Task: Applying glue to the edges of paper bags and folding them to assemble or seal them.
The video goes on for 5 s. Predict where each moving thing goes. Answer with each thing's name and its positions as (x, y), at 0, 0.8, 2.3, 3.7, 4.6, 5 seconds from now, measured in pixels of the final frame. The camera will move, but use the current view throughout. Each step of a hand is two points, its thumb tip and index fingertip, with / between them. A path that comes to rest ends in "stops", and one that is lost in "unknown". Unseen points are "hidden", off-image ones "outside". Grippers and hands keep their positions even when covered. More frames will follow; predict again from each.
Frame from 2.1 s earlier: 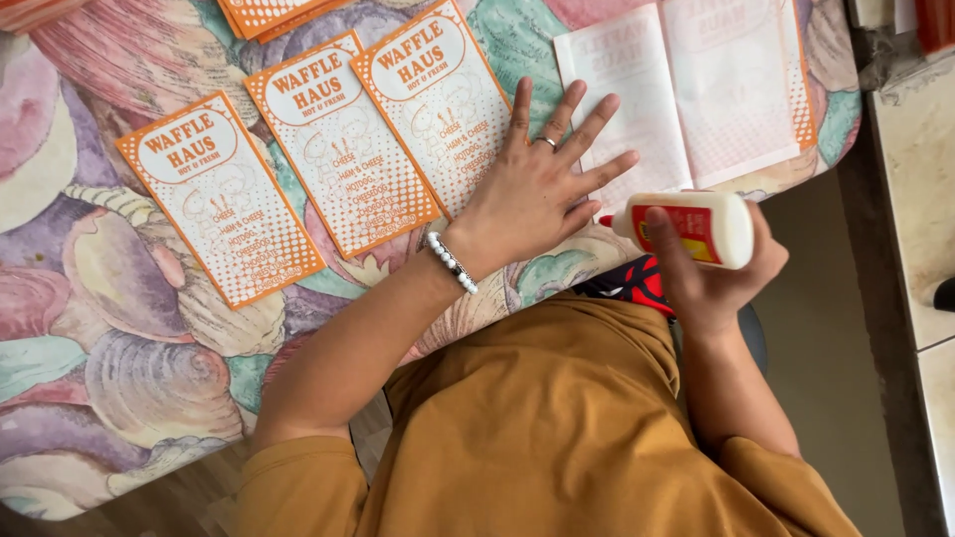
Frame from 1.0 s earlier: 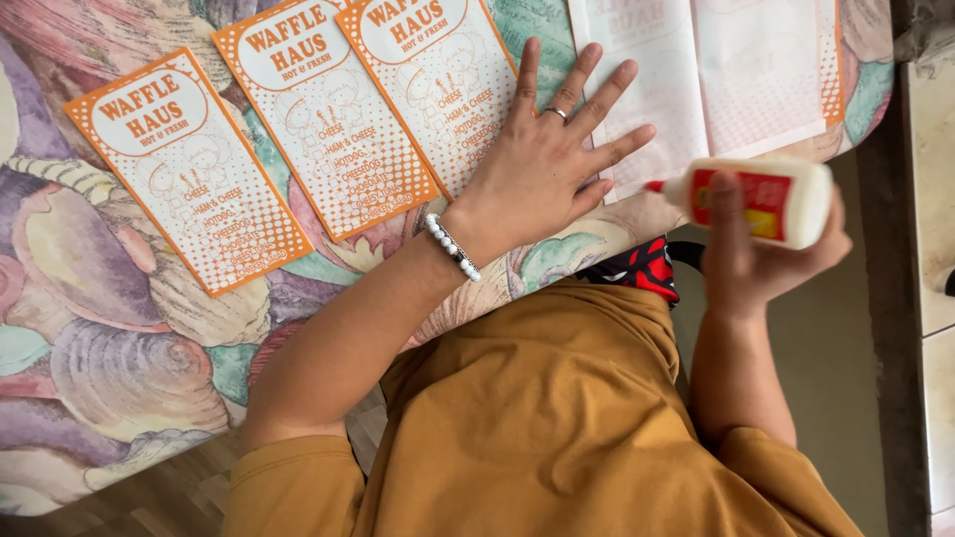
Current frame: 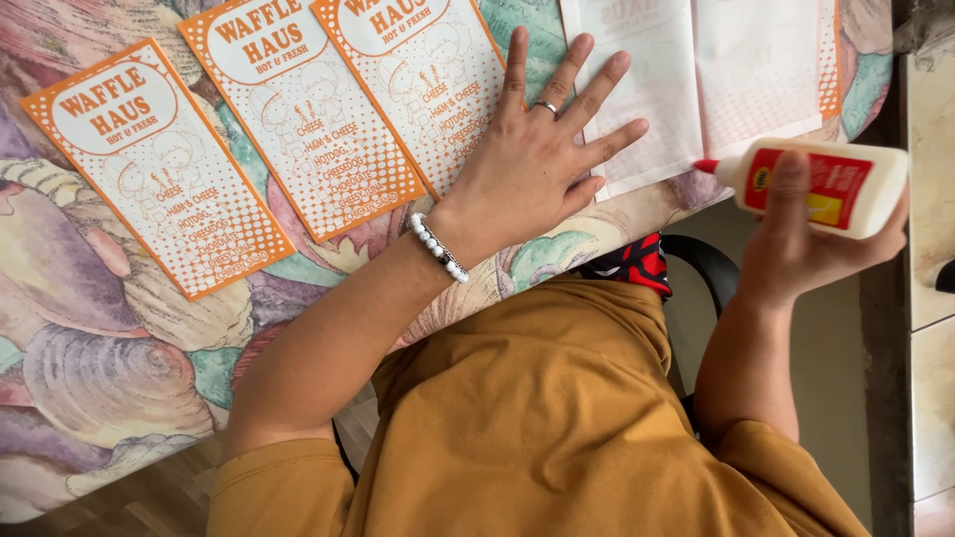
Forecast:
white glue bottle with red tip: (813, 186) (845, 195) outside (724, 252) (707, 244) (712, 243)
orange and white Waffle Haus paper bag: (694, 75) (701, 76) (682, 97) (636, 100) stops
left hand: (604, 186)/(651, 125) (607, 184)/(648, 114) outside (590, 206)/(630, 150) (583, 218)/(618, 149) (581, 219)/(618, 148)
right hand: (794, 162)/(893, 184) (831, 167)/(924, 199) outside (688, 231)/(731, 233) (674, 217)/(733, 225) (682, 225)/(775, 225)

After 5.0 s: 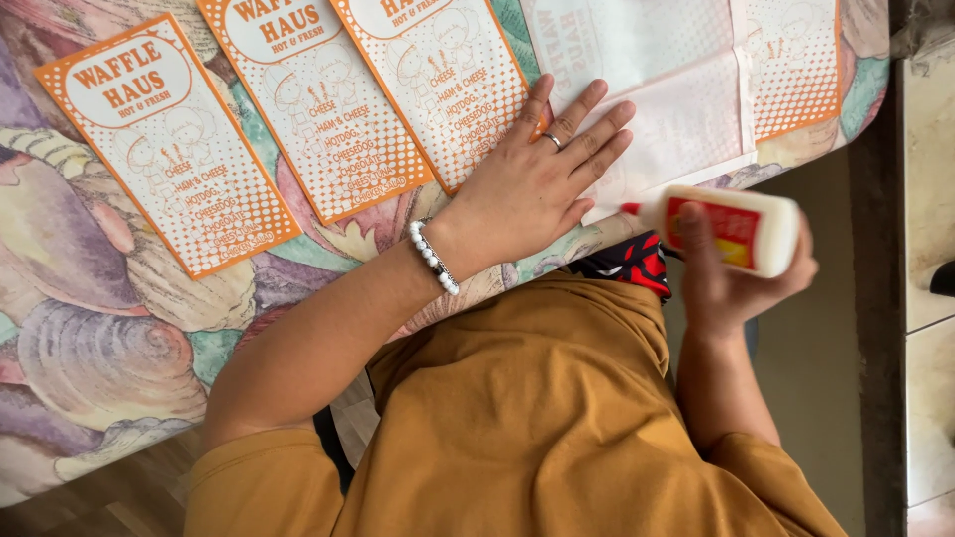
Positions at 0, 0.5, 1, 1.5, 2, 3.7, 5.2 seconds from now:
white glue bottle with red tip: (722, 230) (751, 219) (777, 216) (837, 204) (857, 193) outside outside
orange and white Waffle Haus paper bag: (646, 87) (646, 89) (650, 86) (651, 84) (655, 85) (667, 76) (718, 154)
left hand: (592, 204)/(631, 133) (593, 202)/(631, 133) (595, 201)/(633, 130) (595, 197)/(636, 128) (596, 197)/(639, 129) (594, 61)/outside (682, 157)/(720, 44)
right hand: (692, 211)/(785, 211) (722, 200)/(819, 202) (752, 197)/(853, 217) (818, 183)/(916, 203) (838, 165)/(935, 183) outside outside

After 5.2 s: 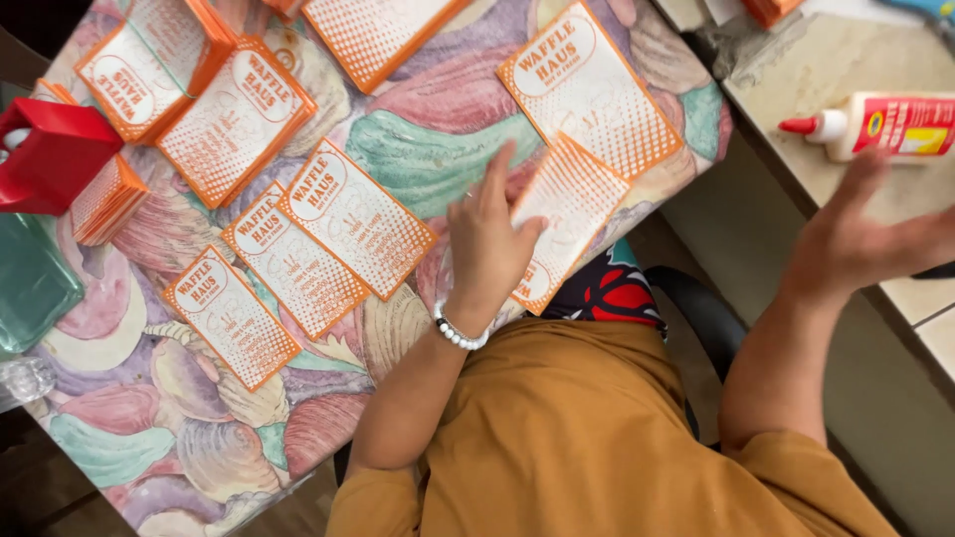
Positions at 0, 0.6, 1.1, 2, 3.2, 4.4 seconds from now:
orange and white Waffle Haus paper bag: (564, 216) (489, 273) (467, 283) (460, 303) (427, 290) (475, 266)
left hand: (545, 224)/(515, 147) (423, 274)/(416, 255) (398, 295)/(388, 286) (370, 291)/(375, 276) (403, 292)/(382, 266) (357, 282)/(350, 271)
right hand: (844, 164)/outside (519, 251)/(610, 137) (508, 253)/(603, 150) (489, 248)/(557, 137) (417, 281)/(402, 165) (566, 195)/(651, 88)

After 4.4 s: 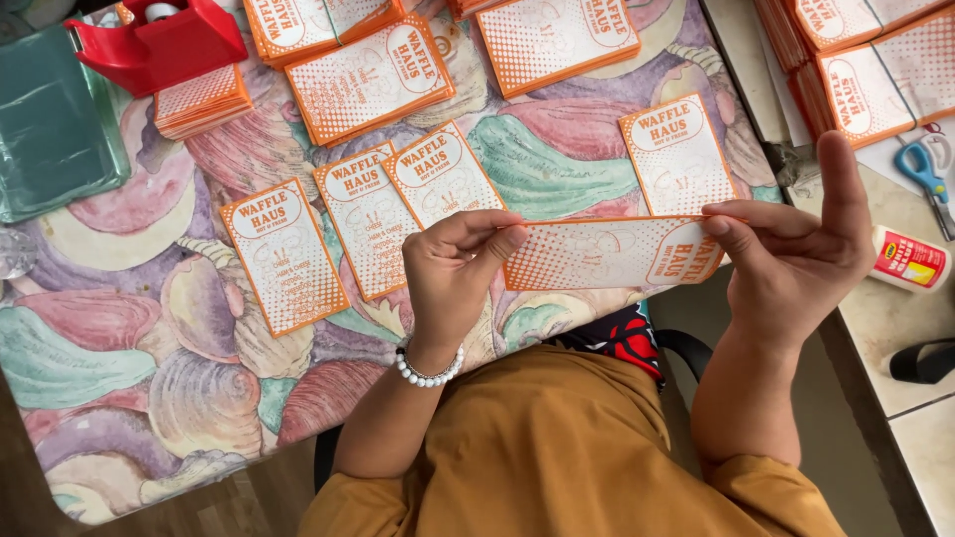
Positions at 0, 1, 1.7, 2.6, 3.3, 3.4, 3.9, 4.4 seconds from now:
orange and white Waffle Haus paper bag: (615, 252) (586, 279) (589, 279) (702, 215) (682, 165) stops
orange and white Waffle Haus paper bag: (445, 182) (445, 182) (445, 182) (445, 182) (450, 195) (460, 195) (547, 201) (542, 192)
left hand: (524, 231)/(517, 221) (545, 318)/(549, 273) (544, 329)/(548, 275) (517, 274)/(498, 220) (508, 246)/(508, 226) (510, 243)/(520, 220) (534, 250)/(505, 215) (531, 227)/(575, 205)
right hand: (713, 214)/(834, 146) (623, 232)/(620, 219) (637, 246)/(628, 219) (737, 224)/(799, 135) (718, 176)/(786, 101) (679, 212)/(730, 148) (571, 269)/(580, 229) (598, 250)/(598, 220)

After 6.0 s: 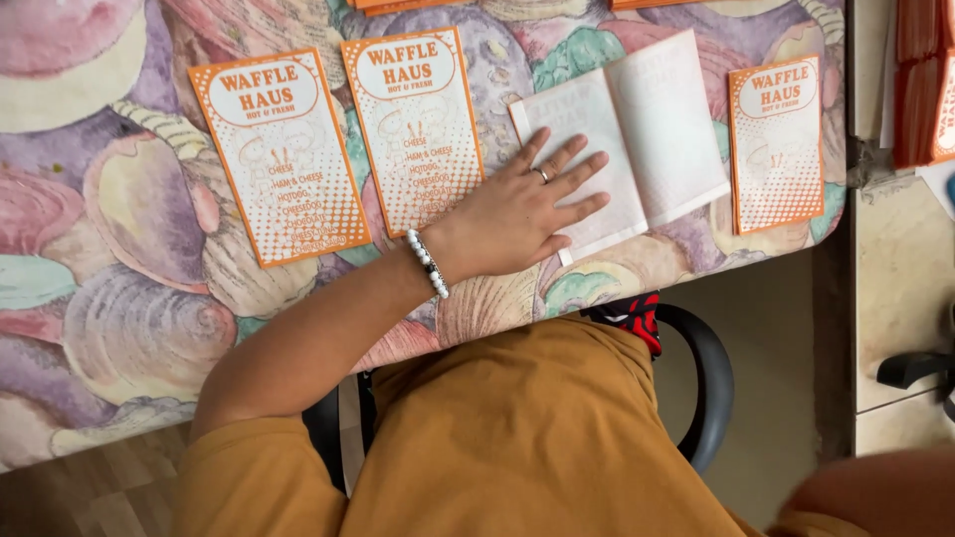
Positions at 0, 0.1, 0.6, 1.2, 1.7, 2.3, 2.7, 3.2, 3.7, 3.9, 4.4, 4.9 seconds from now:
white glue bottle with red tip: hidden hidden (645, 264) (656, 265) (676, 257) (716, 249) (670, 262) (681, 261) (652, 267) (727, 239) (732, 241) (765, 239)

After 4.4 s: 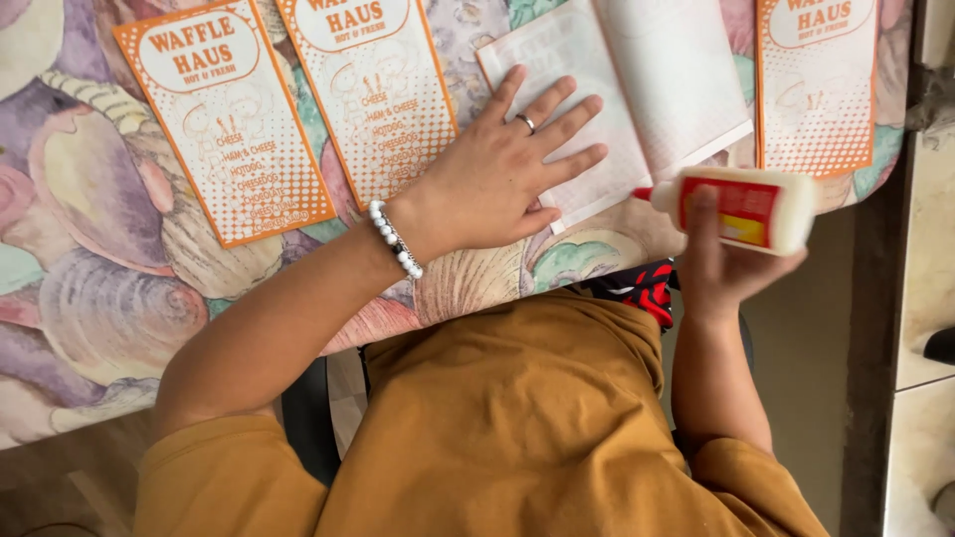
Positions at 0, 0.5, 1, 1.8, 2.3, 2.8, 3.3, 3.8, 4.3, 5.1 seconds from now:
white glue bottle with red tip: (739, 207) (768, 203) (881, 235) (857, 209) (645, 238) (636, 247) (633, 248) (676, 240) (723, 219) (807, 192)
orange and white Waffle Haus paper bag: (618, 90) (628, 100) (621, 90) (608, 86) (588, 97) stops
left hand: (558, 214)/(602, 151) (561, 215)/(608, 155) (604, 222)/(625, 139) (567, 209)/(601, 164) (550, 216)/(565, 166) (542, 217)/(560, 164) stops
right hand: (710, 184)/(749, 190) (739, 182)/(797, 199) (867, 220)/(949, 239) (834, 188)/(893, 192) (595, 231)/(637, 212) (589, 231)/(637, 204) (599, 235)/(678, 248) (640, 228)/(728, 237) (692, 204)/(769, 220) (780, 170)/(857, 186)

